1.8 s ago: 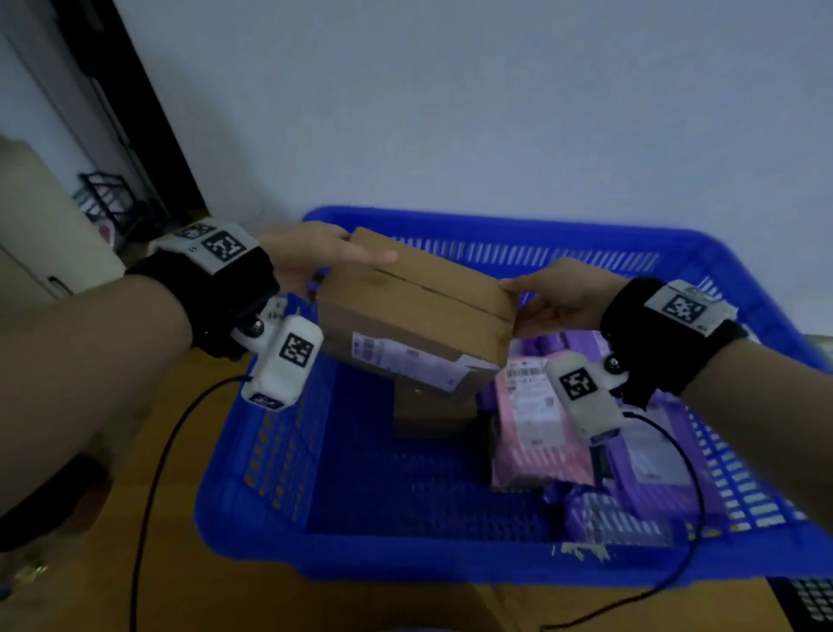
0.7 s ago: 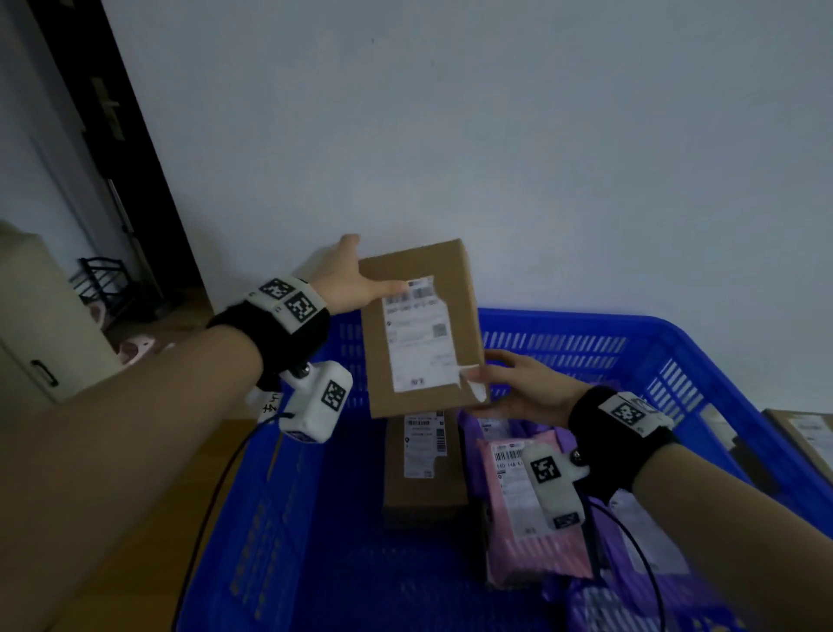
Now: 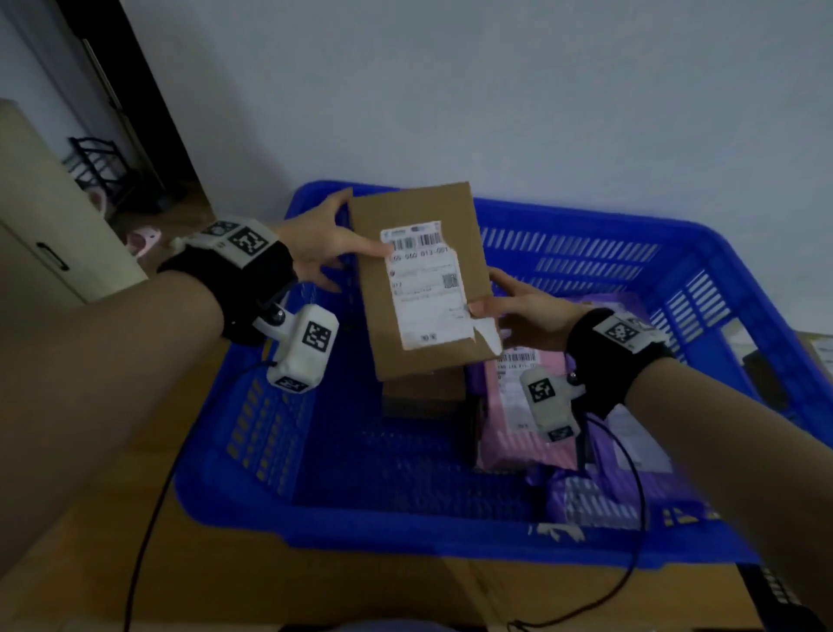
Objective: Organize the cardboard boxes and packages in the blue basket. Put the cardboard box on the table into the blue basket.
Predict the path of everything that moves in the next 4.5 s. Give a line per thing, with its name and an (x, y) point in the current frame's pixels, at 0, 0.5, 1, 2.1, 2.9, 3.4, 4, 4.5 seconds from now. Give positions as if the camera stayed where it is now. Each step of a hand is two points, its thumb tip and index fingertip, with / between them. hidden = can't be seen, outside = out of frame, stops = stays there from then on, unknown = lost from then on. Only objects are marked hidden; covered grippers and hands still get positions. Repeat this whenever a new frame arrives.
flat cardboard box with torn white label: (423, 280) (449, 323) (444, 376) (424, 458) stops
tall cardboard box with yellow-marked label: (819, 357) (819, 357) (819, 357) (819, 357) (819, 357) (819, 357) (819, 357) outside
left hand: (401, 255)/(362, 195) (435, 279)/(420, 268) (417, 317)/(387, 335) (384, 429)/(357, 432) (415, 340)/(406, 336) (599, 246)/(589, 240) outside outside
right hand: (466, 319)/(461, 273) (502, 338)/(484, 285) (511, 362)/(497, 374) (472, 430)/(486, 443) (502, 356)/(497, 344) (669, 291)/(674, 269) outside outside

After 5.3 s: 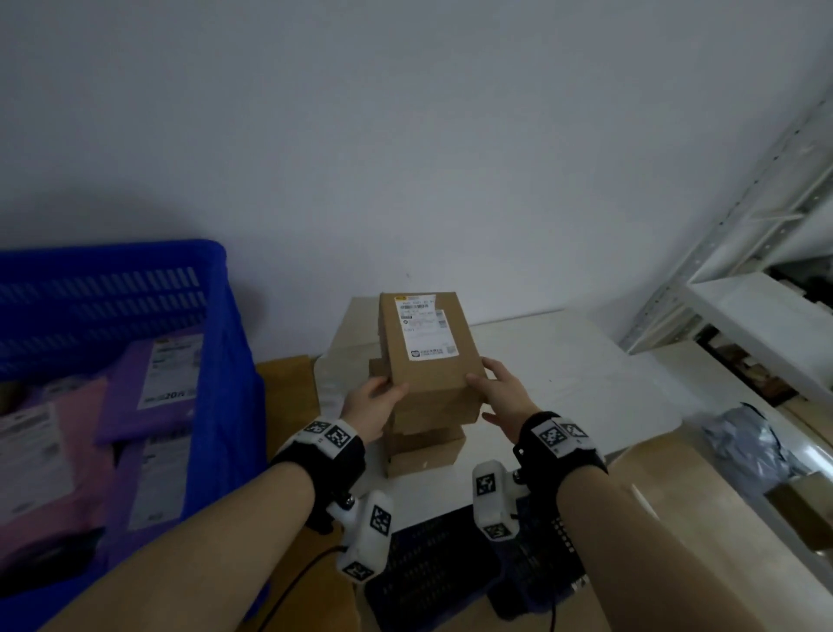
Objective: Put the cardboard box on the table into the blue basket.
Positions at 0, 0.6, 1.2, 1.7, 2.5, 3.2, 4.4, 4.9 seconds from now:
tall cardboard box with yellow-marked label: (428, 354) (287, 198) outside outside outside hidden hidden hidden
cardboard box with two-barcode label: (423, 448) (423, 448) (423, 448) (423, 448) (423, 448) (423, 448) (419, 400) (423, 391)
left hand: (405, 381)/(390, 376) (204, 217)/(194, 202) outside outside outside (54, 223)/(72, 204) (392, 422)/(366, 413) (406, 417)/(392, 409)
right hand: (467, 376)/(473, 360) (318, 238)/(344, 217) outside outside outside (147, 237)/(173, 213) (438, 412)/(450, 397) (447, 408)/(448, 396)

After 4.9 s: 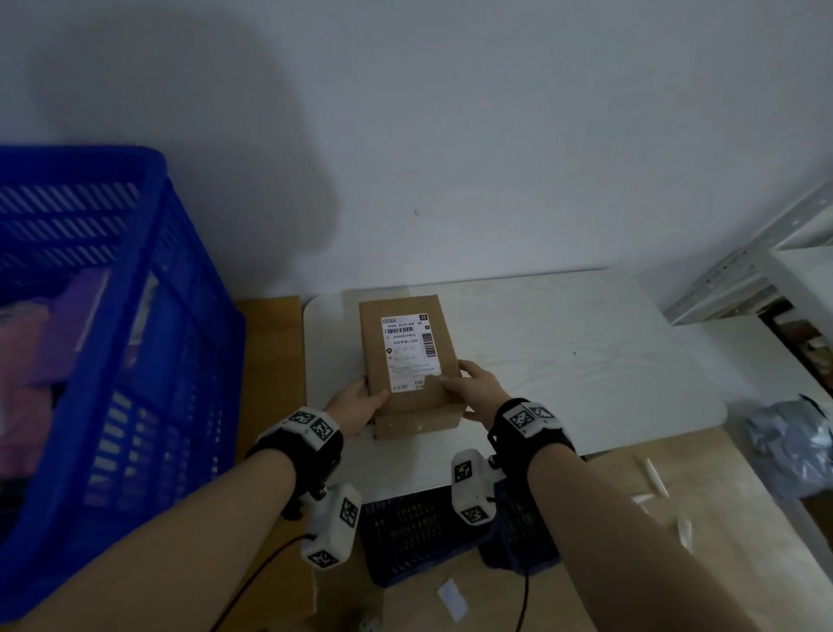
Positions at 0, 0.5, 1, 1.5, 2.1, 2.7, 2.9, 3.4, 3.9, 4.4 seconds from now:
cardboard box with two-barcode label: (410, 362) (393, 223) outside outside outside outside outside outside outside outside
left hand: (390, 387)/(378, 374) (359, 262)/(328, 232) outside outside outside outside outside outside outside outside
right hand: (440, 382)/(445, 365) (449, 259)/(452, 231) (59, 186)/(96, 128) outside outside outside outside outside outside outside

